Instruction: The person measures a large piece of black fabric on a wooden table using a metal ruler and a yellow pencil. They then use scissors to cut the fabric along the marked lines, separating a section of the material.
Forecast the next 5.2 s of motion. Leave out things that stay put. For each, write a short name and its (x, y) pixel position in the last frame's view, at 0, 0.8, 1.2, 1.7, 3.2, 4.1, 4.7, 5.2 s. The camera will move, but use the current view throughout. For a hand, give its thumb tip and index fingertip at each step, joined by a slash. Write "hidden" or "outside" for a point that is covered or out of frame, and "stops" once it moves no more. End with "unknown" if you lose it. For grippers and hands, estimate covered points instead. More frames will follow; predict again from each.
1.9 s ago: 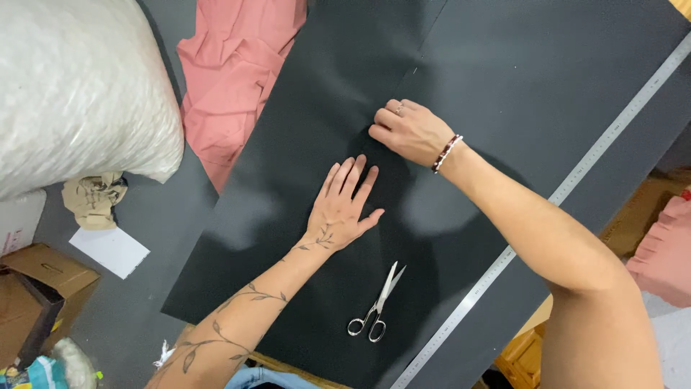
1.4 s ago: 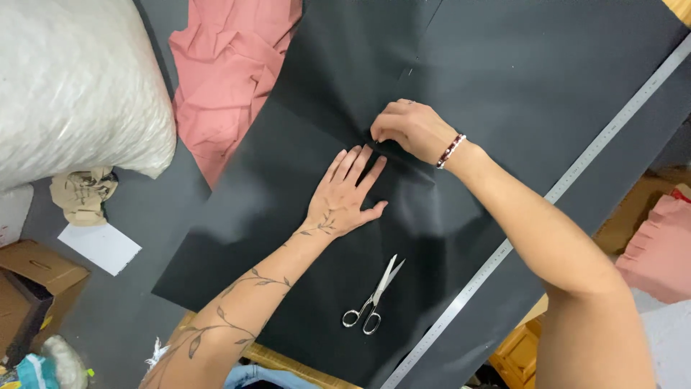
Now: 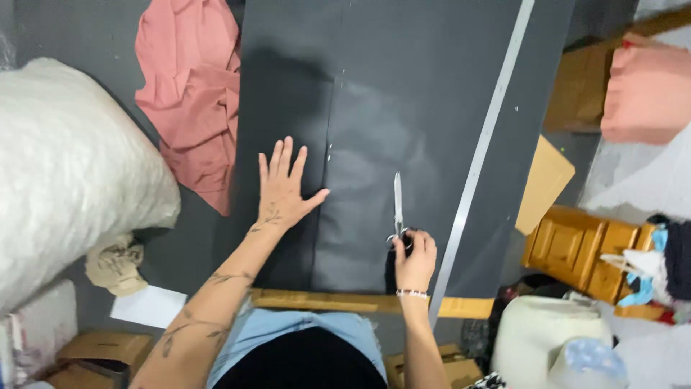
silver scissors: (398, 218) (330, 232) (327, 192) (326, 173) (327, 155) (332, 129) (332, 121) (332, 115)
large black fabric: (389, 135) (382, 156) (386, 152) (386, 153) (383, 155) (390, 152) (390, 146) (395, 139)
left hand: (324, 191)/(304, 150) (304, 188)/(301, 171) (299, 182)/(293, 183) (298, 189)/(291, 192) (297, 190)/(288, 192) (297, 190)/(290, 190) (305, 191)/(291, 188) (317, 129)/(312, 95)
right hand: (394, 240)/(407, 235) (318, 247)/(327, 257) (316, 203)/(316, 220) (311, 187)/(315, 208) (307, 169)/(318, 193) (313, 143)/(321, 169) (313, 135)/(322, 161) (317, 126)/(321, 153)

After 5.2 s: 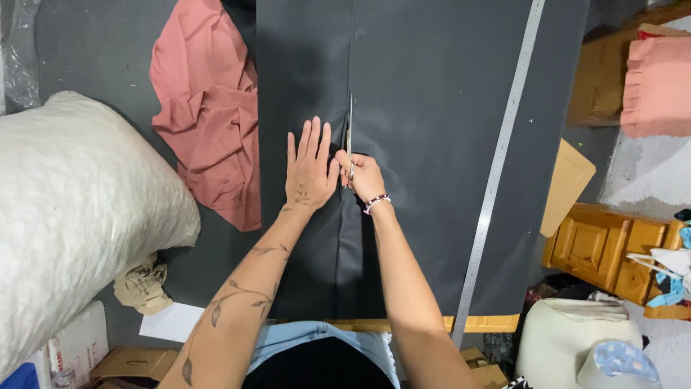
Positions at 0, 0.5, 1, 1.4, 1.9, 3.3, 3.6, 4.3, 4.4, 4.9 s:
silver scissors: (350, 140) (350, 134) (351, 128) (351, 118) (352, 101) (354, 75) (353, 71) (352, 60) (352, 59) (366, 102)
large black fabric: (410, 151) (409, 147) (408, 144) (408, 142) (407, 143) (410, 141) (410, 137) (411, 132) stops
left hand: (336, 156)/(330, 124) (334, 158)/(329, 129) (335, 163)/(339, 149) (331, 164)/(339, 150) (332, 166)/(346, 155) (337, 167)/(343, 164) stops
right hand: (335, 152)/(340, 177) (333, 148)/(340, 173) (335, 142)/(342, 165) (334, 133)/(341, 157) (334, 112)/(342, 146) (335, 87)/(346, 116) (335, 83)/(345, 114) (334, 67)/(343, 99) (333, 67)/(344, 98) (352, 115)/(361, 146)

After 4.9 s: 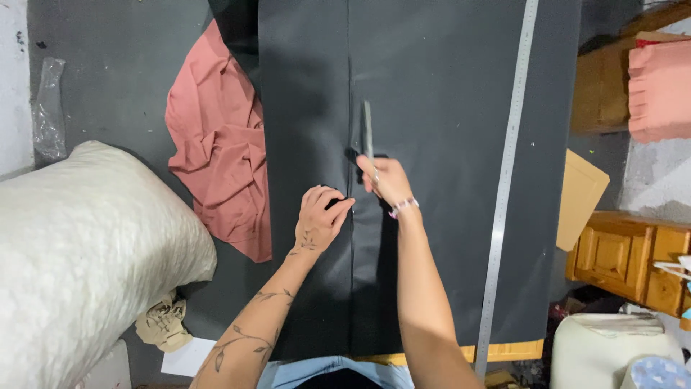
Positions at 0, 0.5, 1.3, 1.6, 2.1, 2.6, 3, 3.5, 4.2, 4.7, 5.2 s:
silver scissors: (368, 143) (433, 219) (441, 257) stops
large black fabric: (416, 168) (404, 194) (405, 219) (401, 236) (392, 223) (373, 189) stops
long metal ruler: (504, 182) (504, 182) (497, 189) (490, 199) (476, 216) (444, 195) (444, 195) (444, 195) (444, 195) (444, 195) (502, 209)
left hand: (346, 206)/(351, 202) (353, 219)/(359, 203) (377, 299)/(374, 261) (383, 315)/(374, 285) (367, 313)/(355, 308) (420, 335)/(405, 328) (572, 349)/(556, 335) (575, 271)/(560, 259) (622, 60)/(613, 46) (597, 2)/outside (558, 2)/outside
right hand: (356, 158)/(366, 185) (426, 252)/(440, 243) (480, 310)/(513, 300) (487, 331)/(517, 314) (493, 349)/(511, 329) (559, 357)/(557, 345) (601, 321)/(592, 314) (583, 219)/(575, 214) outside outside outside

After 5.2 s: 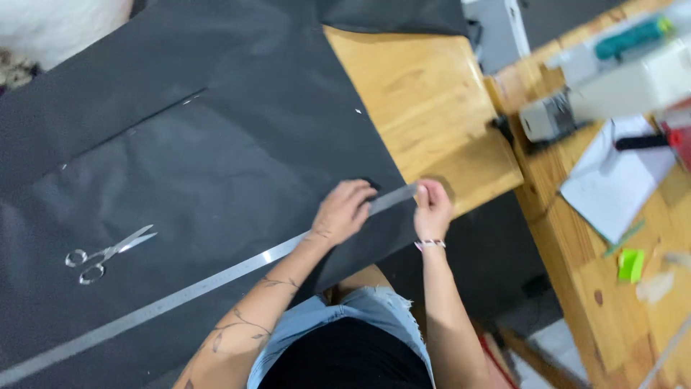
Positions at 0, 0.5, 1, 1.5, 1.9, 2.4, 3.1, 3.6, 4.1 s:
large black fabric: (184, 178) (184, 178) (184, 178) (184, 178) (222, 199) (224, 199) stops
long metal ruler: (205, 286) (239, 278) stops
left hand: (368, 207)/(374, 192) (295, 93)/(272, 72) (291, 81)/(261, 61) (291, 81)/(253, 62) (293, 83)/(258, 66) (292, 84)/(258, 65) (295, 87)/(260, 64) (291, 87)/(257, 66) (289, 89)/(259, 65)
right hand: (422, 189)/(420, 184) (278, 59)/(275, 58) (279, 59)/(276, 57) (281, 60)/(280, 59) (277, 60)/(277, 61) (284, 54)/(283, 54) (278, 60)/(279, 59) (277, 61)/(276, 61) (270, 61)/(268, 61)

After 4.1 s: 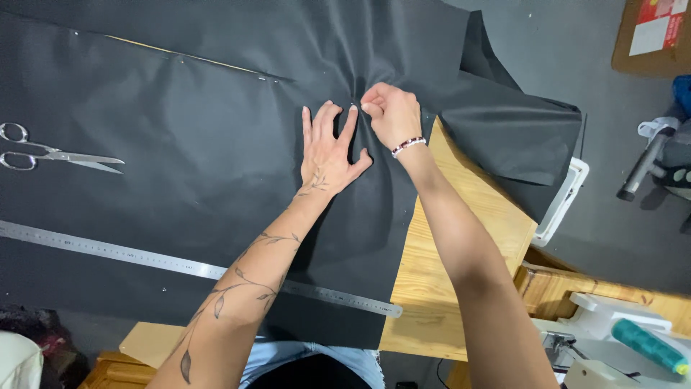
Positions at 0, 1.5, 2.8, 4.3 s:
silver scissors: (57, 155) (57, 155) (18, 140) outside
large black fabric: (221, 168) (216, 149) (216, 149) (161, 167)
left hand: (363, 150)/(355, 110) outside outside outside
right hand: (368, 107)/(366, 105) outside outside outside

